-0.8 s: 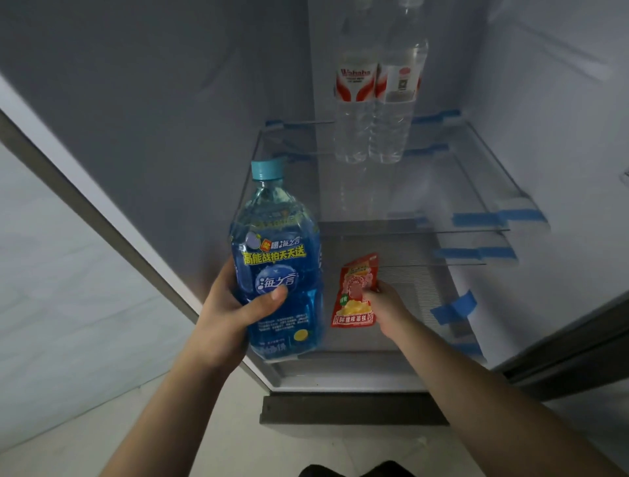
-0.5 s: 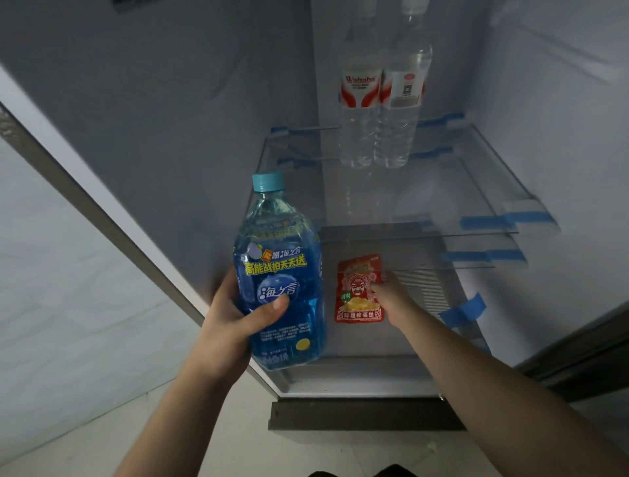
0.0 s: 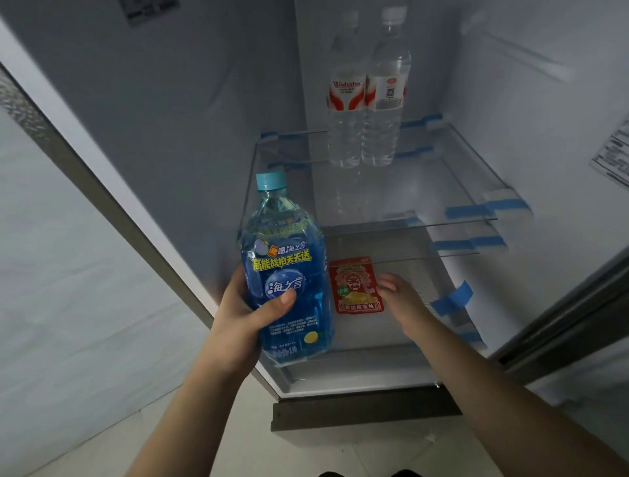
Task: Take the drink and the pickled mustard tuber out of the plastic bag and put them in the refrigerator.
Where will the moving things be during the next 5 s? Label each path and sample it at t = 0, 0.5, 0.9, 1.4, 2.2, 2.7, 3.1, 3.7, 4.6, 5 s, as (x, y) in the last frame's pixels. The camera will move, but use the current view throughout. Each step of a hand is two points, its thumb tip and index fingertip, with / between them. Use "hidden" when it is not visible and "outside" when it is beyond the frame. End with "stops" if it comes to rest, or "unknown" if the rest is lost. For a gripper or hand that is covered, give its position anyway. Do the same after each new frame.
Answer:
blue drink bottle: (287, 273) (324, 275) (349, 239) (366, 164) (376, 141) (373, 132) stops
left hand: (298, 295)/(286, 262) (333, 302)/(322, 257) (354, 275)/(341, 227) (377, 196)/(352, 155) (384, 169)/(357, 129) (380, 163)/(349, 127) (353, 178)/(333, 146) (352, 265)/(350, 226) outside/(498, 424) outside
right hand: (371, 282)/(371, 277) (369, 298)/(356, 268) (361, 296)/(374, 235) (378, 216)/(390, 162) (386, 178)/(396, 135) (383, 168)/(394, 133) (394, 175)/(408, 157) (399, 253)/(413, 207) outside outside

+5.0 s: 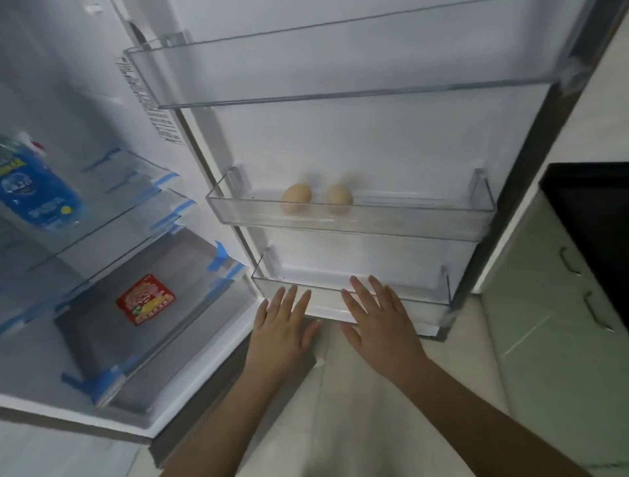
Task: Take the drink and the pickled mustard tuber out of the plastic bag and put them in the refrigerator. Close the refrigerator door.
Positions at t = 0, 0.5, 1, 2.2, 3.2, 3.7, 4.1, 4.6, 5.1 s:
gray refrigerator door: (364, 162) (364, 162) (364, 162) (305, 292) (221, 341) (122, 332) (87, 309) (49, 271) (34, 270)
left hand: (315, 320)/(305, 298) (362, 333)/(362, 291) (337, 364)/(345, 318) outside/(289, 466) outside outside outside outside outside
right hand: (343, 320)/(350, 300) (404, 347)/(416, 305) (382, 400)/(398, 341) outside outside outside outside outside outside

